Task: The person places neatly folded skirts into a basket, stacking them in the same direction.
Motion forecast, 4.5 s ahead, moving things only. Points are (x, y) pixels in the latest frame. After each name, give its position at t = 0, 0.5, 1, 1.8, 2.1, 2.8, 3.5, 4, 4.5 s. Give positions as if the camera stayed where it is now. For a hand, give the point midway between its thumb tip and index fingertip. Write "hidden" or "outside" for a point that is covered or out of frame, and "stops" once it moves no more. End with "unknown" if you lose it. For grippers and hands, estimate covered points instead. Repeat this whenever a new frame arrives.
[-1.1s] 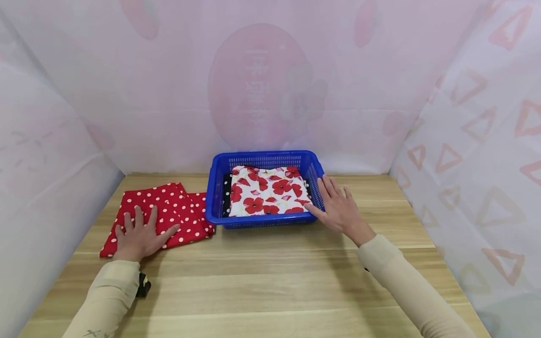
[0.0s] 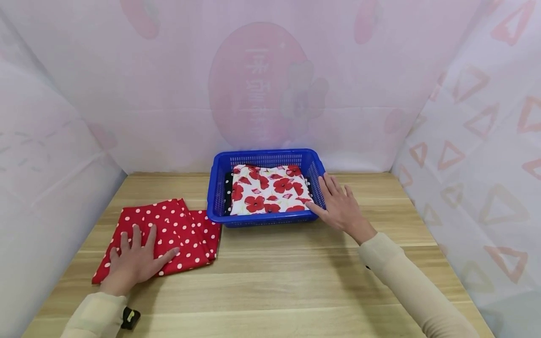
red polka-dot folded skirt: (160, 239) (160, 254) (167, 267) (202, 281) (214, 281) (247, 281) (247, 281) (247, 281) (248, 286)
left hand: (158, 239) (158, 256) (165, 271) (197, 286) (208, 288) (238, 286) (194, 258) (197, 263) (203, 262)

